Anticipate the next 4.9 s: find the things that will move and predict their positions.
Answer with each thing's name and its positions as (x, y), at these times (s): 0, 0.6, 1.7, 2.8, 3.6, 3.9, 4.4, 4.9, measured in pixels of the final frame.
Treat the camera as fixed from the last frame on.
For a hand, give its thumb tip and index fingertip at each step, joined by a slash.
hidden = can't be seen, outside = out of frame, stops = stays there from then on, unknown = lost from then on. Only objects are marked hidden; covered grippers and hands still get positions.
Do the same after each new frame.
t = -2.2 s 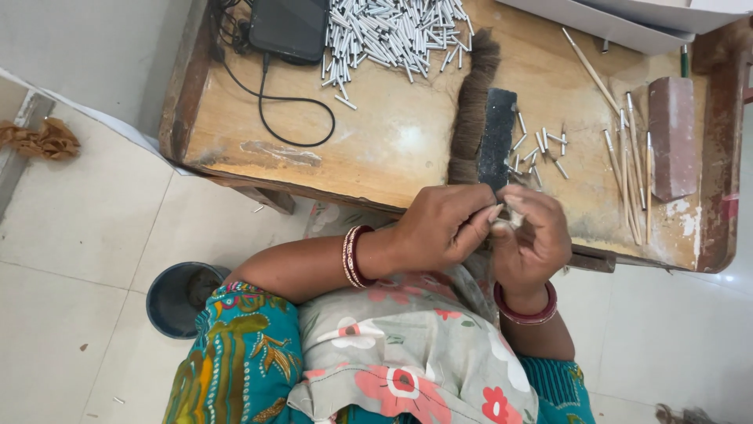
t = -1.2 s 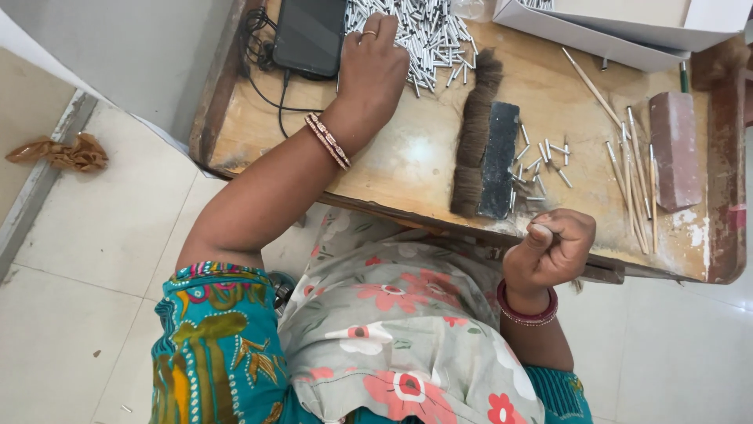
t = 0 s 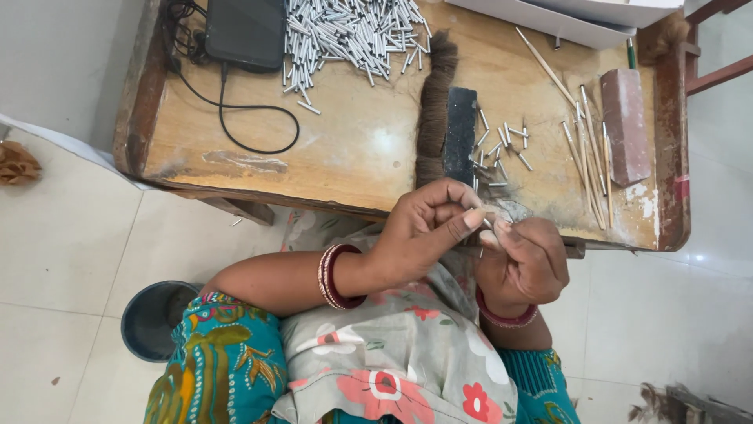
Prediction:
small tuft of brown bristles: hidden hidden hidden hidden (462, 219) (465, 214) (473, 220) (493, 218)
left hand: (473, 216)/(479, 214) (470, 227)/(474, 222) (433, 218)/(445, 143) (429, 201)/(423, 191) (455, 219)/(446, 217) (453, 205)/(446, 207) (465, 199)/(451, 195) (375, 74)/(382, 65)
right hand: (486, 229)/(503, 229) (493, 222)/(502, 224) (468, 204)/(481, 186) (440, 188)/(449, 188) (467, 222)/(473, 218) (463, 223)/(487, 188) (484, 220)/(490, 213) (504, 218)/(510, 213)

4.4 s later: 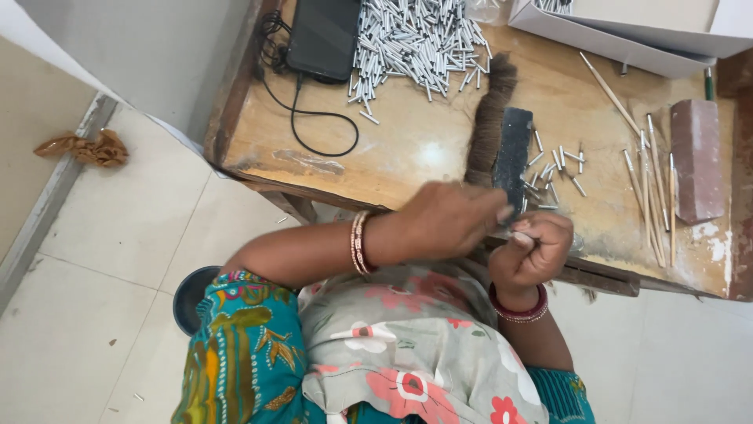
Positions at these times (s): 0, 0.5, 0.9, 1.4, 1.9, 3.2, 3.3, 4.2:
small silver metal ferrule: hidden hidden (529, 219) (525, 227) (518, 230) (513, 229) (512, 231) hidden
small tuft of brown bristles: (508, 232) (530, 232) (539, 229) (534, 236) hidden hidden hidden hidden
left hand: (502, 210)/(488, 206) (423, 81)/(430, 74) (514, 212)/(520, 207) (507, 216)/(515, 215) (500, 222)/(507, 219) (498, 224)/(506, 222) (498, 226)/(504, 226) (460, 197)/(455, 145)
right hand: (520, 234)/(526, 228) (542, 233)/(548, 229) (553, 242)/(549, 232) (536, 240)/(546, 237) (523, 231)/(540, 235) (512, 231)/(528, 234) (514, 227)/(525, 234) (471, 206)/(477, 204)

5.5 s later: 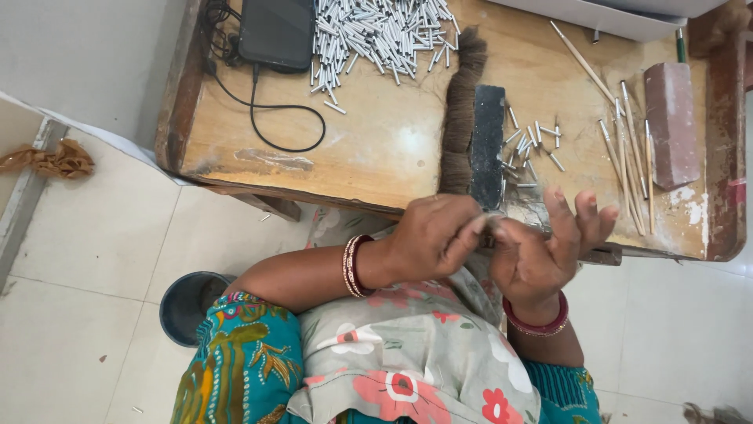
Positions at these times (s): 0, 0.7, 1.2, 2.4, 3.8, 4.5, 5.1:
small tuft of brown bristles: (492, 220) (485, 224) (543, 214) hidden hidden hidden hidden
small tuft of brown bristles: hidden hidden hidden hidden hidden (443, 189) (490, 206)
left hand: (477, 217)/(472, 218) (477, 206)/(470, 202) (383, 60)/(391, 51) (480, 215)/(487, 209) (457, 211)/(466, 137) (434, 200)/(437, 172) (454, 203)/(450, 180)
right hand: (502, 228)/(503, 225) (495, 222)/(501, 217) (556, 215)/(562, 212) (486, 222)/(507, 219) (482, 205)/(497, 190) (453, 188)/(458, 192) (492, 206)/(505, 203)

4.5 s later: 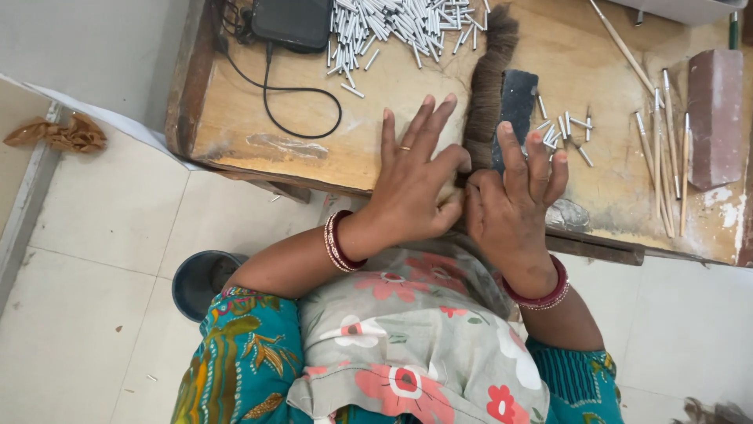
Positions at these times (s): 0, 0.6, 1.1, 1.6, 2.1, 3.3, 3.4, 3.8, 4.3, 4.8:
small tuft of brown bristles: (464, 181) (513, 203) (508, 223) (497, 213) (574, 225) (524, 229) hidden hidden hidden hidden
left hand: (454, 193)/(459, 163) (476, 198)/(473, 174) (497, 220)/(492, 218) (493, 218)/(486, 218) (395, 56)/(394, 46) (498, 207)/(502, 203) (503, 211)/(507, 205) (496, 217)/(501, 212) (498, 222)/(508, 215) (467, 197)/(490, 117)
right hand: (474, 181)/(480, 186) (516, 203)/(529, 200) (516, 227)/(521, 221) (491, 219)/(503, 211) (591, 232)/(594, 224) (519, 231)/(537, 228) (509, 219)/(531, 219) (528, 222)/(535, 225) (514, 222)/(531, 227) (508, 193)/(527, 174)

